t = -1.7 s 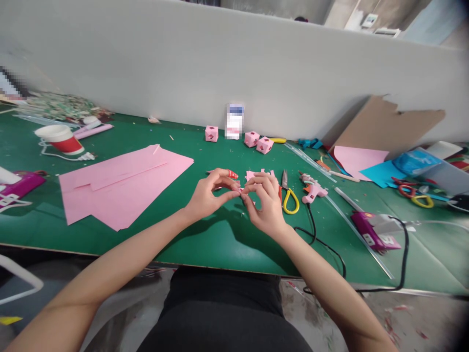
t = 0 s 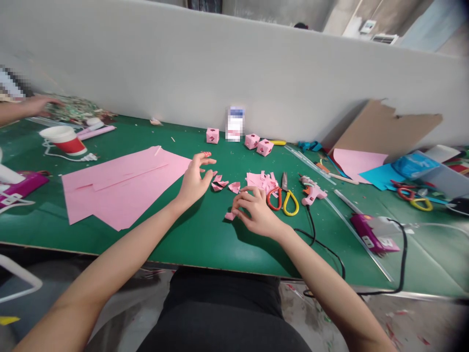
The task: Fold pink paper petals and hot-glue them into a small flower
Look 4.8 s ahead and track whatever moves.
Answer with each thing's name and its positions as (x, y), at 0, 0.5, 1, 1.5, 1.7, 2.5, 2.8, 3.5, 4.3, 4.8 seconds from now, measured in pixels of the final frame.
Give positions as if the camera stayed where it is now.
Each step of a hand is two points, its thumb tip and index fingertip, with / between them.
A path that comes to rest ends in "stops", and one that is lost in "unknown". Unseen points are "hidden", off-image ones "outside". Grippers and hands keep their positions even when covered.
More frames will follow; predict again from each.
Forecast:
folded pink paper petal: hidden (244, 195) (248, 201) (247, 204) (247, 204) (247, 204) (246, 204) (237, 196) (237, 194) (236, 193)
folded pink paper petal: (218, 186) (221, 184) hidden hidden hidden (230, 199) (230, 198) hidden hidden (229, 199)
left hand: (213, 171)/(212, 156) (221, 191)/(229, 176) (232, 196)/(242, 184) (238, 193)/(237, 172) (239, 193)/(237, 175) (230, 193)/(234, 182) (231, 189)/(236, 183) (238, 195)/(236, 183) (232, 191)/(233, 180) (230, 189)/(230, 179)
right hand: (235, 212)/(235, 214) (250, 192)/(247, 192) (248, 193)/(245, 188) (245, 187)/(246, 187) (239, 188)/(240, 190) (249, 205)/(253, 196) (245, 211)/(242, 198) (235, 206)/(233, 187) (234, 195)/(237, 195) (236, 196)/(236, 197)

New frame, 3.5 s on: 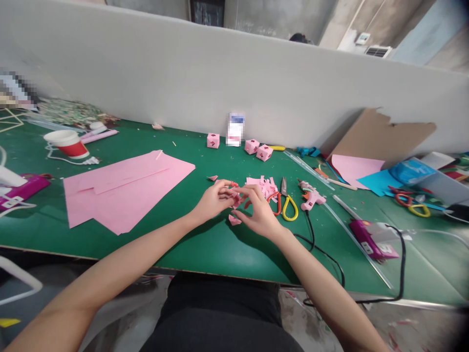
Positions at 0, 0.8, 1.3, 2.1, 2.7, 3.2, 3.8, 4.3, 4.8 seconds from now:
pink hot glue gun: (313, 198) (313, 198) (313, 198) (313, 198) (313, 198) (313, 198) (312, 195) (313, 194) (305, 168)
left hand: (237, 199)/(236, 188) (231, 196)/(233, 184) (230, 194)/(229, 183) (233, 193)/(229, 184) (235, 195)/(231, 186) (237, 195)/(230, 188) (232, 194)/(227, 188) (231, 193)/(227, 187) (230, 190)/(225, 185)
right hand: (235, 211)/(232, 191) (234, 200)/(236, 199) (236, 201)/(236, 201) (235, 197)/(235, 198) (234, 197)/(238, 204) (241, 197)/(240, 202) (307, 195)/(321, 205) (311, 198)/(314, 209) (299, 178)/(306, 177)

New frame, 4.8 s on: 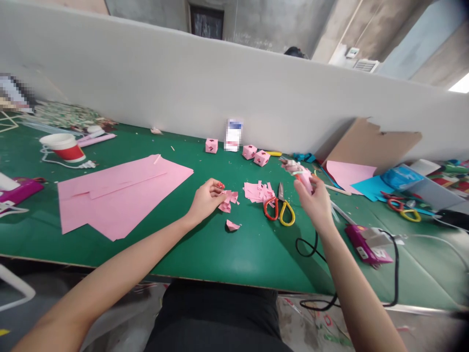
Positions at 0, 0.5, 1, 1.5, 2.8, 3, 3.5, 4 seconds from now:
pink hot glue gun: (301, 175) (269, 191) (263, 193) stops
right hand: (295, 184)/(302, 183) (264, 201)/(279, 188) (260, 204)/(274, 190) stops

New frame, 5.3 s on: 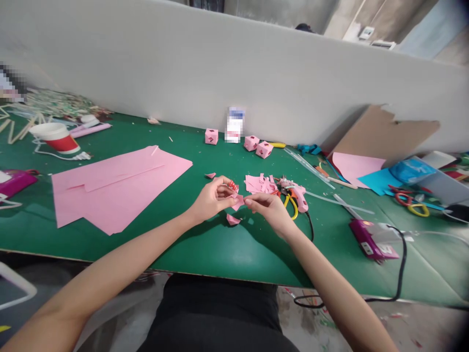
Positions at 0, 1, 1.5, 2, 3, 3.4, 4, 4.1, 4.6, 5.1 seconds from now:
right hand: (245, 202)/(244, 202) (240, 202)/(241, 207) (242, 200)/(241, 206) (256, 193)/(255, 207) (243, 199)/(241, 209) (239, 202)/(241, 209) (241, 200)/(241, 209) (239, 202)/(243, 210) (242, 204)/(241, 210) (241, 202)/(242, 204)

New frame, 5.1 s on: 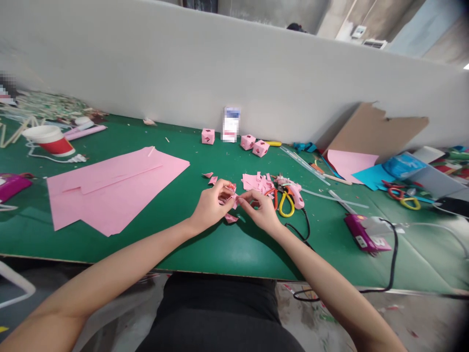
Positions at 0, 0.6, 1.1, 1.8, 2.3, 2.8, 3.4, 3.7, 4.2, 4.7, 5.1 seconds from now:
pink hot glue gun: (292, 190) (292, 190) (292, 190) (292, 190) (292, 190) (292, 190) (292, 190) (291, 186) (295, 184) (261, 181) (258, 184)
folded pink paper petal: (232, 198) (232, 198) (234, 199) (233, 198) (233, 198) (234, 197) (233, 196) (231, 189) (230, 189) (225, 189) (226, 189)
left hand: (235, 199)/(234, 189) (238, 201)/(234, 189) (237, 199)/(232, 189) (239, 199)/(231, 188) (238, 199)/(230, 188) (234, 200)/(236, 189) (235, 197)/(234, 190) (230, 193)/(227, 187) (227, 191)/(225, 185) stops
right hand: (239, 200)/(240, 202) (238, 202)/(239, 203) (241, 199)/(240, 204) (240, 199)/(239, 203) (238, 201)/(239, 205) (238, 200)/(237, 204) (245, 195)/(244, 198) (289, 183)/(296, 191) (290, 186)/(302, 187) (257, 192)/(267, 187) (257, 194)/(264, 188)

